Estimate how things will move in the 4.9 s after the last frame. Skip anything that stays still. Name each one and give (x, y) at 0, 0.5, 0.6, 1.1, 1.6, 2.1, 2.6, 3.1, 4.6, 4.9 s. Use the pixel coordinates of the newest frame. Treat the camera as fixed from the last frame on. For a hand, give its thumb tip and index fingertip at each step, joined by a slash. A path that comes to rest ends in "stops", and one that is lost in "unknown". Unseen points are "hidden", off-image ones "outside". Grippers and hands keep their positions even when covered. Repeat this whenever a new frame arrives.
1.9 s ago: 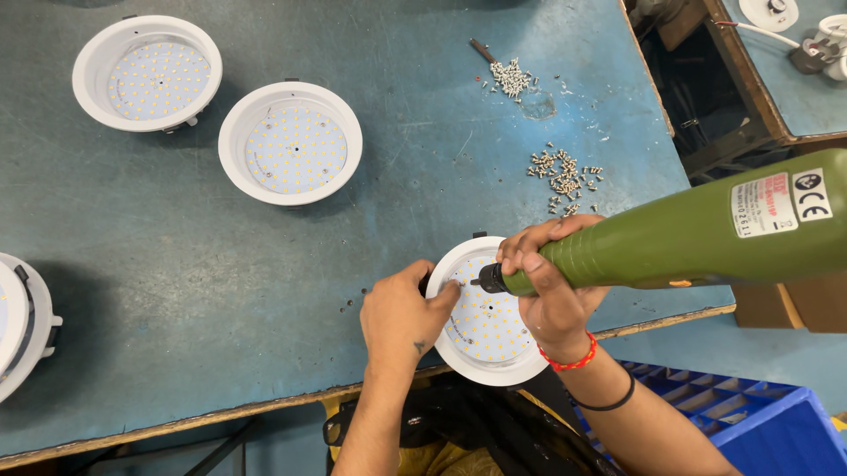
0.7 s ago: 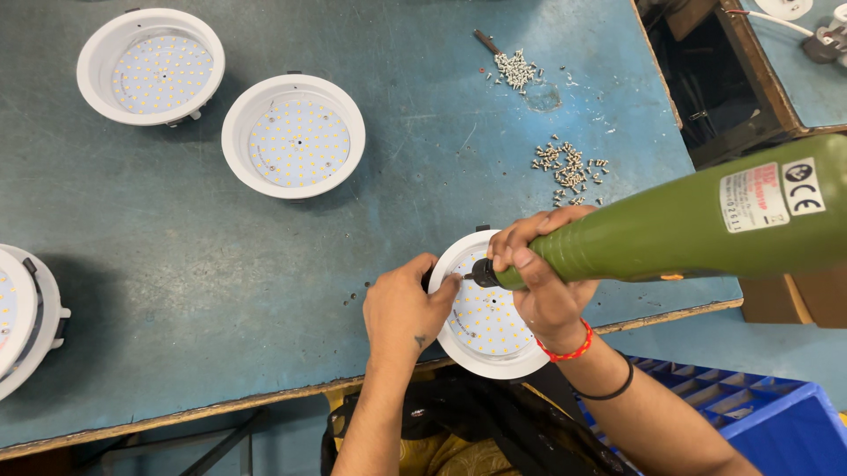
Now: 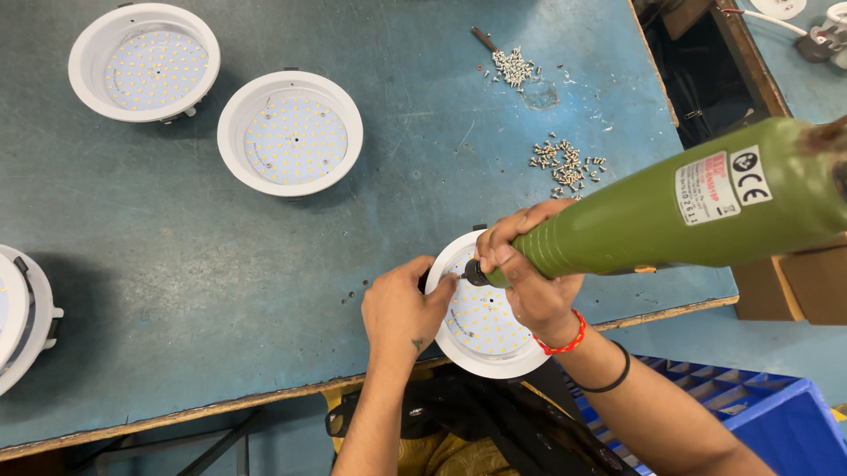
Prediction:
green electric screwdriver: (655, 218) (622, 221) (609, 216) (611, 168) outside (701, 198) (709, 188) (715, 184) (661, 179) (654, 175)
round white LED downlight: (490, 304) (488, 310) (488, 310) (488, 310) (478, 293) (483, 287) (486, 283) (486, 283) (496, 287) (497, 287)
left hand: (451, 275)/(441, 270) (443, 277)/(436, 267) (444, 280)/(437, 269) (440, 279)/(434, 267) (450, 318)/(403, 286) (435, 258)/(430, 237) (437, 257)/(438, 236) (437, 258)/(438, 236) (446, 271)/(440, 240) (447, 272)/(439, 243)
right hand: (503, 246)/(528, 225) (483, 261)/(504, 233) (476, 264)/(498, 237) (482, 252)/(498, 207) (759, 192)/(814, 140) (567, 213)/(593, 196) (571, 207)/(599, 191) (573, 204)/(602, 192) (522, 207)/(549, 188) (513, 208)/(541, 186)

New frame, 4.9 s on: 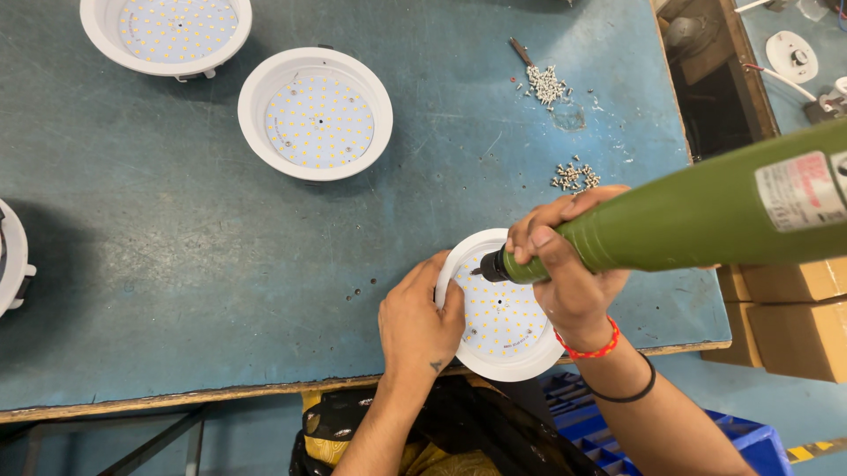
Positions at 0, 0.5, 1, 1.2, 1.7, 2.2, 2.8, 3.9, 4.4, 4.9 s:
green electric screwdriver: (695, 218) (662, 200) (830, 266) (804, 232) (755, 201) (756, 202) (745, 217) (745, 214) (744, 217) (733, 196)
round white LED downlight: (502, 304) (500, 306) (509, 288) (509, 288) (515, 290) stops
left hand: (455, 283)/(450, 252) (453, 286)/(450, 253) (499, 392)/(425, 323) (451, 286)/(417, 245) (469, 259)/(470, 238) (469, 260)/(469, 237) (471, 255)/(474, 234) stops
right hand: (541, 230)/(574, 211) (520, 230)/(552, 208) (675, 257)/(712, 243) (641, 231)/(677, 214) (616, 207)/(644, 196) (622, 208)/(646, 196) (609, 213)/(640, 203) (630, 210)/(658, 202) (626, 213)/(653, 205) (610, 212)/(639, 197)

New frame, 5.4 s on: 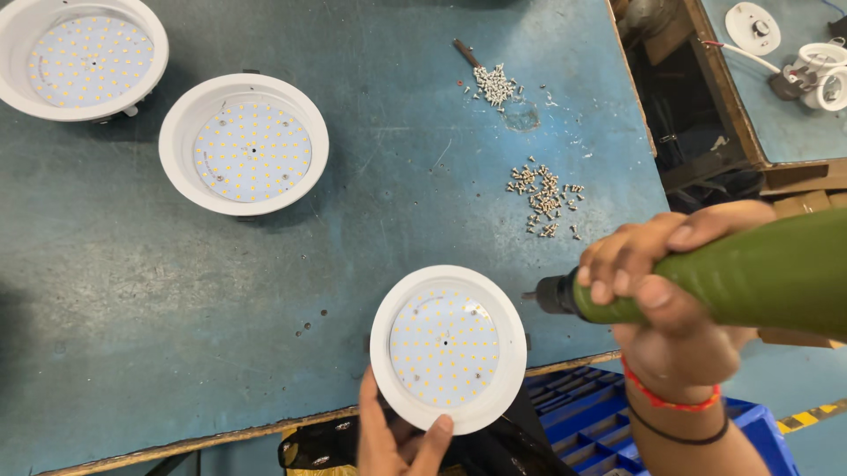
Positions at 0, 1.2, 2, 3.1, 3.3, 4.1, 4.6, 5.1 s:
green electric screwdriver: (754, 275) (664, 197) (659, 202) (725, 202) outside (656, 219) (664, 202) (676, 204)
round white LED downlight: (447, 348) (464, 316) (462, 320) (459, 304) (454, 313) (463, 327) (475, 317) (477, 317)
left hand: (437, 404)/(371, 346) (406, 290)/(403, 254) (408, 292)/(405, 257) (416, 274)/(406, 256) (420, 288)/(411, 264) (418, 301)/(419, 272) (452, 280)/(422, 265) (452, 284)/(423, 268)
right hand: (652, 280)/(688, 257) (531, 215)/(560, 202) (517, 225)/(547, 208) (809, 166)/(777, 131) outside/(798, 167) (518, 237)/(547, 219) (526, 228)/(553, 208) (529, 231)/(558, 212)

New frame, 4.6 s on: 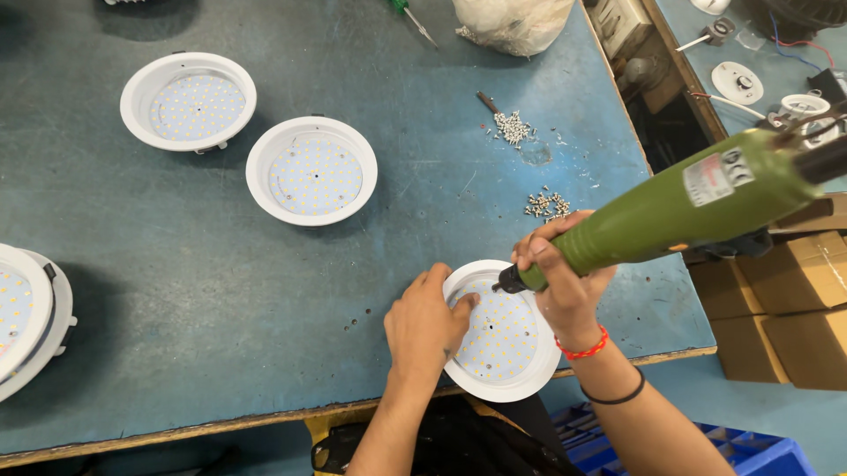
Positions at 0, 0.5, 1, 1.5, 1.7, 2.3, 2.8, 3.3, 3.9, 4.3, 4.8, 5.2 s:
green electric screwdriver: (655, 219) (665, 221) (649, 226) (680, 201) (752, 189) outside outside (652, 241) (652, 241) (636, 240) (630, 208) (574, 196)
round white LED downlight: (495, 331) (497, 330) (497, 332) (497, 331) (494, 331) (478, 334) (480, 335) (490, 338) stops
right hand: (540, 244)/(563, 227) (542, 247)/(567, 230) (535, 254)/(560, 234) (636, 271)/(594, 186) (678, 253)/(660, 183) outside outside/(833, 87) (549, 250)/(574, 230) (550, 252)/(578, 234) (534, 256)/(562, 235) (527, 243)/(551, 224) (492, 251)/(511, 228)

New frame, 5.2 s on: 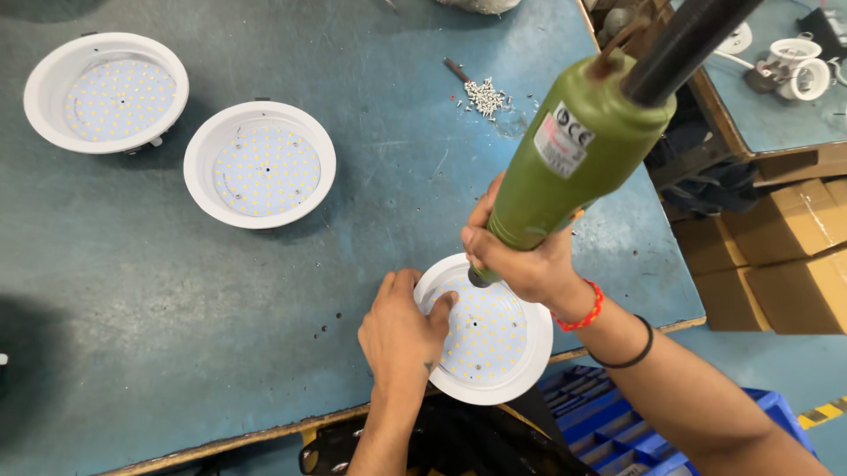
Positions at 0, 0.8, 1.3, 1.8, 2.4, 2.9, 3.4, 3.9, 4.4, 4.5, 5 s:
green electric screwdriver: (556, 172) (719, 183) (802, 253) outside (716, 166) (579, 210) (594, 201) (585, 210) (554, 171) (573, 176) (732, 148)
round white LED downlight: (480, 328) (489, 343) (576, 404) (494, 387) (446, 292) (465, 302) (468, 302) (470, 307) (471, 315) (470, 315) (466, 343)
left hand: (450, 297)/(422, 287) (450, 302)/(437, 293) (432, 375)/(422, 358) (408, 377)/(395, 345) (413, 289)/(399, 263) (418, 292)/(418, 258) (420, 293)/(424, 261) (417, 298)/(417, 268) (420, 311)/(419, 274) (419, 309)/(418, 271) (409, 339)/(400, 297)
right hand: (471, 239)/(489, 213) (583, 227)/(610, 191) (802, 278)/outside outside (595, 212)/(629, 172) (486, 228)/(506, 212) (487, 224)/(512, 205) (467, 242)/(492, 218) (448, 250)/(467, 216) (452, 251)/(473, 219) (587, 213)/(619, 158)

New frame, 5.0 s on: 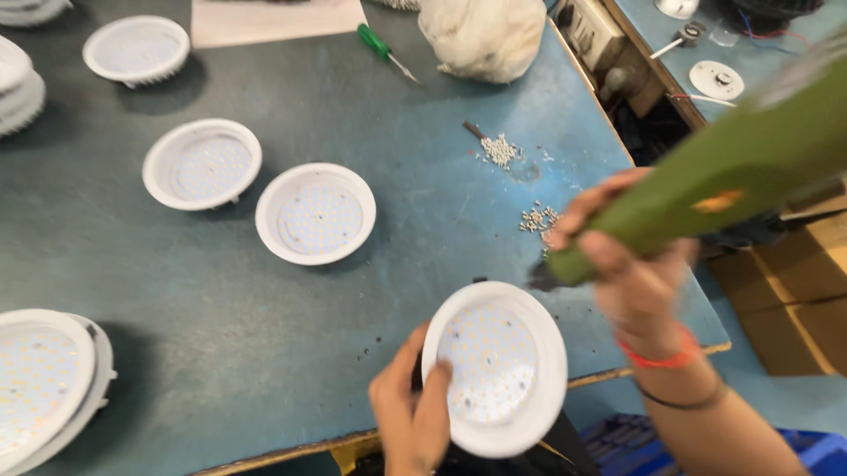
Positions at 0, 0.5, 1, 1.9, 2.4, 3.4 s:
green electric screwdriver: (708, 182) (747, 248) (742, 95) (742, 95) (742, 95) hidden
round white LED downlight: (494, 368) (607, 425) (470, 379) (515, 428) (497, 417) outside
left hand: (441, 364)/(431, 326) (447, 445)/(440, 396) (432, 358)/(417, 337) (449, 453)/(437, 393) (432, 418)/(427, 365) outside
right hand: (588, 241)/(610, 195) (753, 294)/(762, 235) (512, 354)/(496, 332) (573, 389)/(554, 363) (566, 378)/(533, 351) (490, 339)/(482, 322)

